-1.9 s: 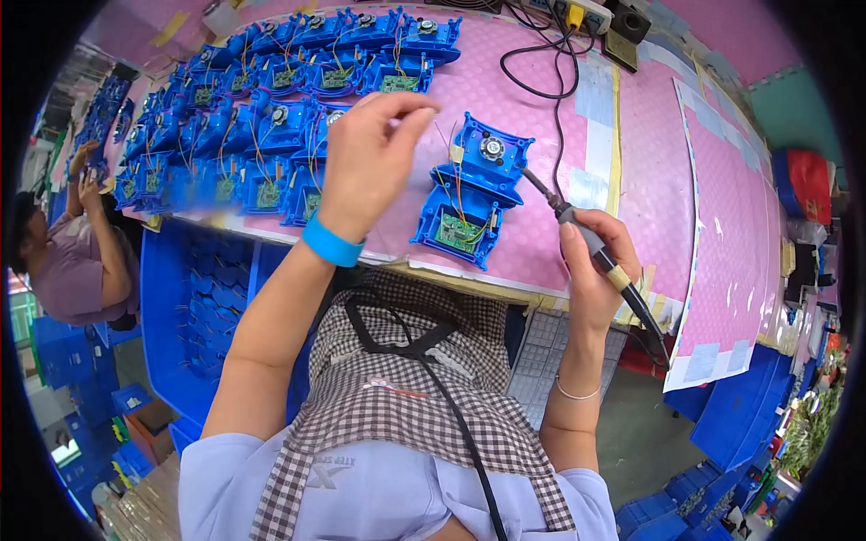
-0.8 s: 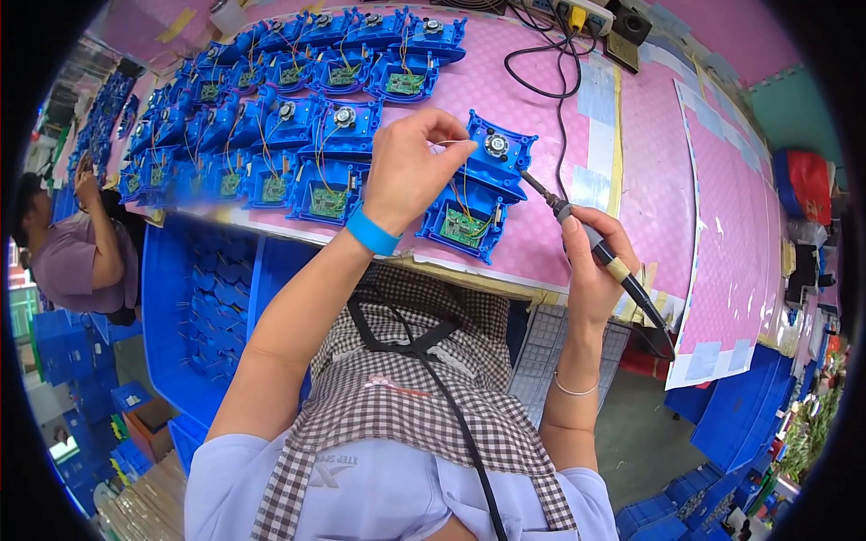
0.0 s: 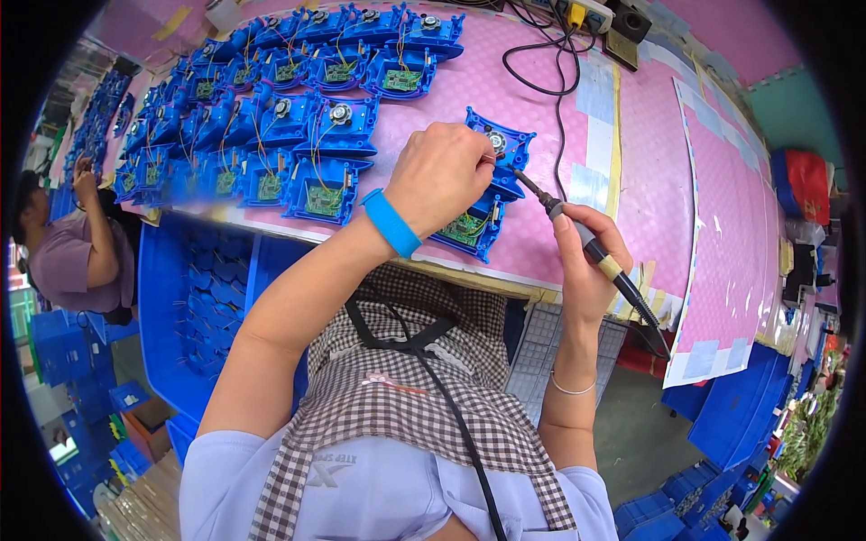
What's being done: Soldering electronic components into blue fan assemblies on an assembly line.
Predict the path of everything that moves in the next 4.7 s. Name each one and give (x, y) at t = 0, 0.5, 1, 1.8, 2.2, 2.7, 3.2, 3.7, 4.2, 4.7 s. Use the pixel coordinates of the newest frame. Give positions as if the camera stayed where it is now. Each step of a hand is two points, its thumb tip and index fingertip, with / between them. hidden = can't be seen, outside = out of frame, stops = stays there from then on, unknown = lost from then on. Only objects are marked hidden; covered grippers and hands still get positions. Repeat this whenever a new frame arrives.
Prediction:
soldering iron: (587, 242) (591, 244) (586, 240) (593, 244) (597, 247) (585, 237) (568, 229) (586, 236) (613, 243) (637, 243)
blue plastic assembly with circuit board: (487, 189) (487, 189) (487, 189) (487, 189) (487, 189) (487, 189) (487, 189) (487, 189) (484, 187) (466, 177)
left hand: (485, 162)/(482, 162) (484, 162)/(480, 164) (484, 162)/(481, 163) (482, 162)/(480, 164) (484, 160)/(482, 160) (472, 147)/(459, 137) (471, 159)/(472, 149) (473, 158)/(472, 147) (472, 158)/(473, 151) (517, 215)/(492, 200)
right hand: (560, 218)/(567, 207) (567, 224)/(576, 214) (557, 218)/(565, 205) (569, 226)/(577, 216) (573, 230)/(582, 218) (563, 221)/(570, 206) (542, 208)/(550, 195) (563, 217)/(571, 205) (603, 232)/(612, 214) (632, 229)/(633, 211)

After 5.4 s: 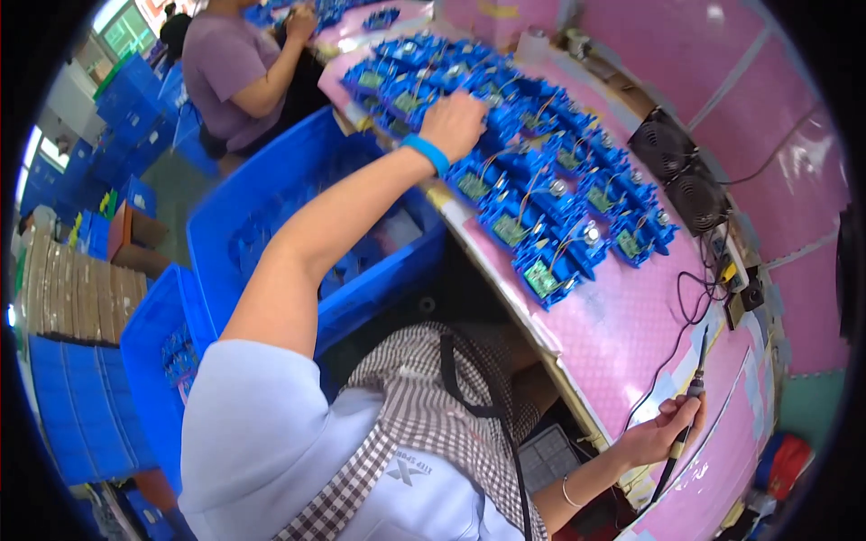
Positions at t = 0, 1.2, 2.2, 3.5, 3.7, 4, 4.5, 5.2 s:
soldering iron: (690, 403) (680, 394) (659, 380) (659, 428) (637, 421) (637, 411) (632, 416) (641, 418)
blue plastic assembly with circuit board: hidden (369, 235) (651, 340) (649, 367) stops
left hand: (482, 118)/(482, 107) (348, 229)/(353, 222) (668, 293)/(649, 289) (620, 314)/(638, 313) (626, 325)/(633, 319) (628, 326)/(633, 317) (631, 330)/(637, 325) (630, 339)/(638, 335)
right hand: (698, 405)/(700, 393) (678, 388)/(690, 375) (623, 376)/(643, 383) (655, 425)/(665, 410) (638, 406)/(640, 396) (637, 395)/(635, 385) (632, 403)/(643, 393) (639, 400)/(646, 391)

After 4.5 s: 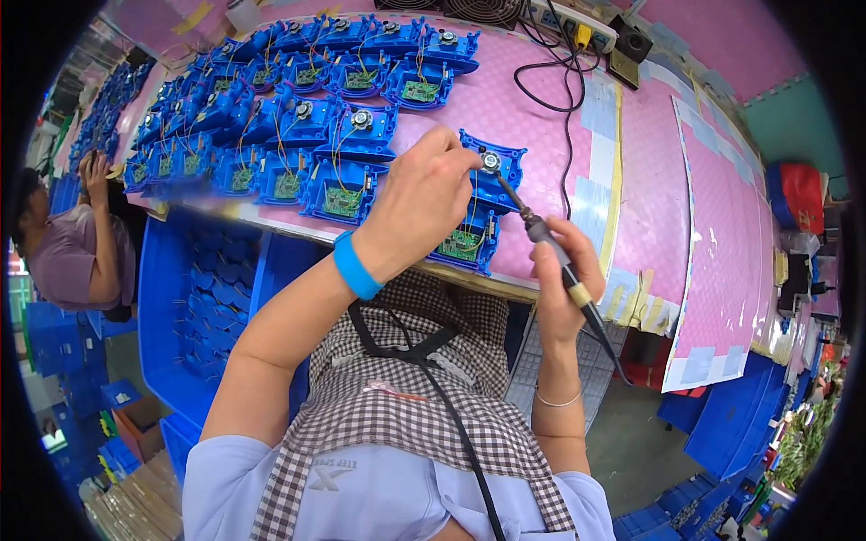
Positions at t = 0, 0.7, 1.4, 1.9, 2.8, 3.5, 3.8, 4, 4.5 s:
soldering iron: (556, 256) (574, 248) (584, 249) (580, 251) (583, 254) (581, 255) (578, 255) (575, 252) (585, 255)
left hand: (470, 172)/(474, 162) (489, 178)/(496, 167) (449, 159)/(435, 159) (488, 185)/(484, 177) (488, 189)/(480, 188) stops
right hand: (544, 243)/(549, 222) (555, 232)/(556, 217) (565, 231)/(569, 215) (559, 232)/(562, 218) (563, 238)/(567, 223) (561, 236)/(565, 222) (558, 235)/(561, 222) (556, 234)/(559, 221) (564, 236)/(568, 222)

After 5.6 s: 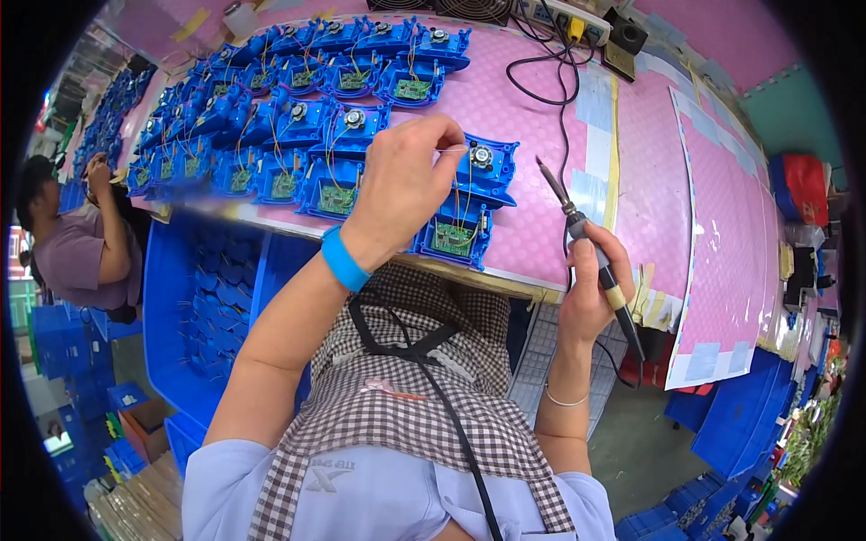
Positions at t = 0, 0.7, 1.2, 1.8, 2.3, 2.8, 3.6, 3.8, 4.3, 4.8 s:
soldering iron: (595, 257) (555, 240) (572, 245) (597, 253) (645, 245) (632, 234) (622, 267) (624, 270) (547, 170) (500, 146)
blue plastic assembly with circuit board: (467, 200) (467, 200) (467, 200) (471, 204) (446, 192) (209, 148) hidden hidden hidden hidden
blue plastic assembly with circuit board: hidden hidden hidden hidden hidden hidden hidden hidden (414, 161) (434, 147)
left hand: (466, 153)/(459, 145) (462, 171)/(460, 161) (466, 172)/(463, 164) (470, 167)/(466, 162) (503, 211)/(495, 208) (252, 119)/(246, 111) (308, 213)/(302, 206) (466, 170)/(459, 150) (397, 182)/(376, 137) (413, 82)/(420, 96)
right hand: (578, 242)/(584, 222) (534, 222)/(536, 206) (547, 229)/(553, 215) (580, 237)/(587, 218) (642, 230)/(642, 209) (630, 220)/(629, 196) (618, 227)/(608, 204) (620, 235)/(620, 211) (505, 168)/(541, 161) (468, 178)/(493, 160)

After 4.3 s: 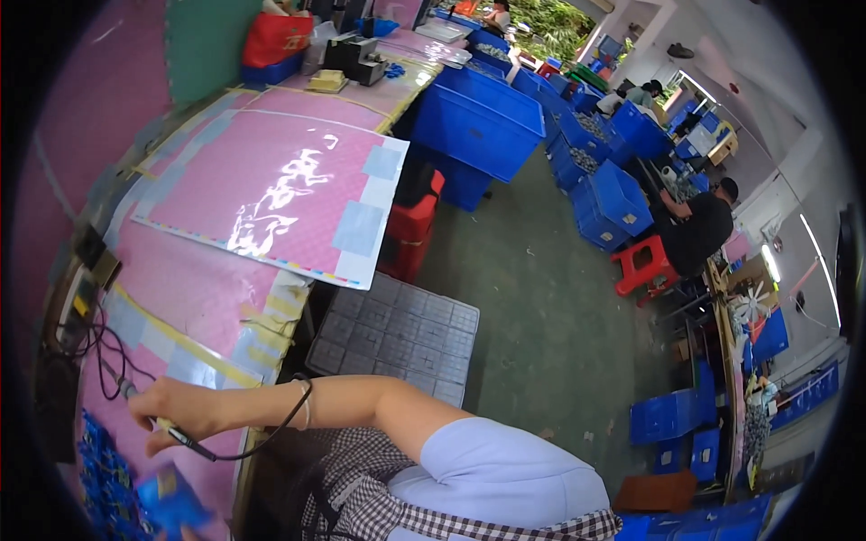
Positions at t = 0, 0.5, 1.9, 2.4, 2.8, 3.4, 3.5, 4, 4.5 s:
soldering iron: (160, 419) (153, 438) (189, 407) (217, 398) (217, 416) (221, 420) (220, 409) (216, 396) (215, 396)
blue plastic assembly with circuit board: (172, 498) (166, 470) (185, 475) (170, 493) stops
left hand: (183, 519)/(157, 518) (123, 463)/(134, 457) (209, 493)/(219, 513) (165, 488)/(152, 466) (162, 471)/(158, 464) (169, 460)/(161, 456) (169, 464)/(162, 459) (166, 451)/(166, 446) (150, 462)/(144, 457)
right hand: (159, 455)/(153, 423) (177, 469)/(162, 448) (191, 419)/(190, 421) (208, 406)/(197, 401) (204, 425)/(197, 421) (211, 432)/(200, 423) (211, 422)/(200, 410) (203, 407)/(196, 400) (204, 408)/(195, 400)

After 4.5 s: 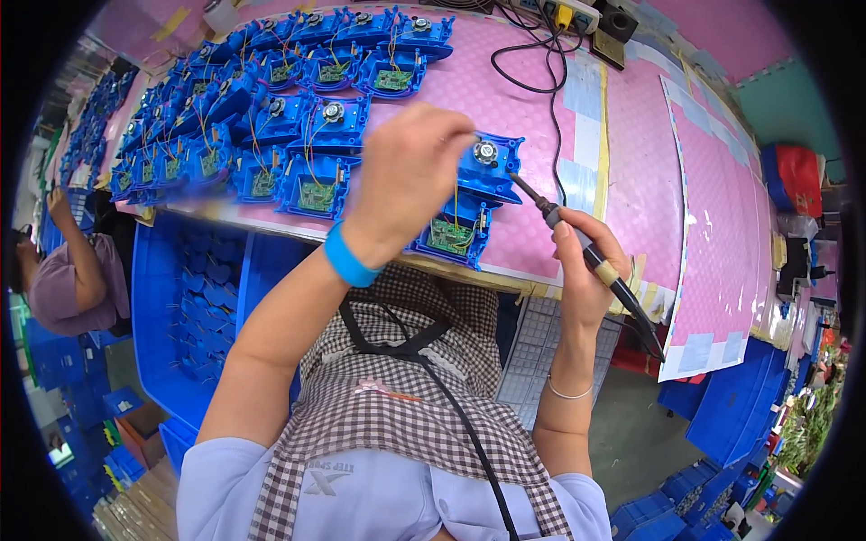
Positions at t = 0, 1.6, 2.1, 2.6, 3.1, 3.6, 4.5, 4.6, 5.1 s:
soldering iron: (580, 243) (579, 243) (579, 244) (580, 244) (587, 248) (577, 244) (582, 247) (585, 249) (632, 257)
left hand: (465, 136)/(468, 127) (478, 173)/(477, 163) (483, 178)/(483, 171) (485, 177)/(484, 171) (471, 159)/(465, 155) (465, 161)/(461, 151) (472, 166)/(469, 155) stops
right hand: (560, 226)/(565, 211) (557, 224)/(562, 212) (557, 224)/(562, 213) (559, 224)/(562, 213) (567, 227)/(573, 213) (553, 226)/(560, 213) (558, 229)/(564, 216) (563, 230)/(569, 218) (627, 242)/(635, 220)

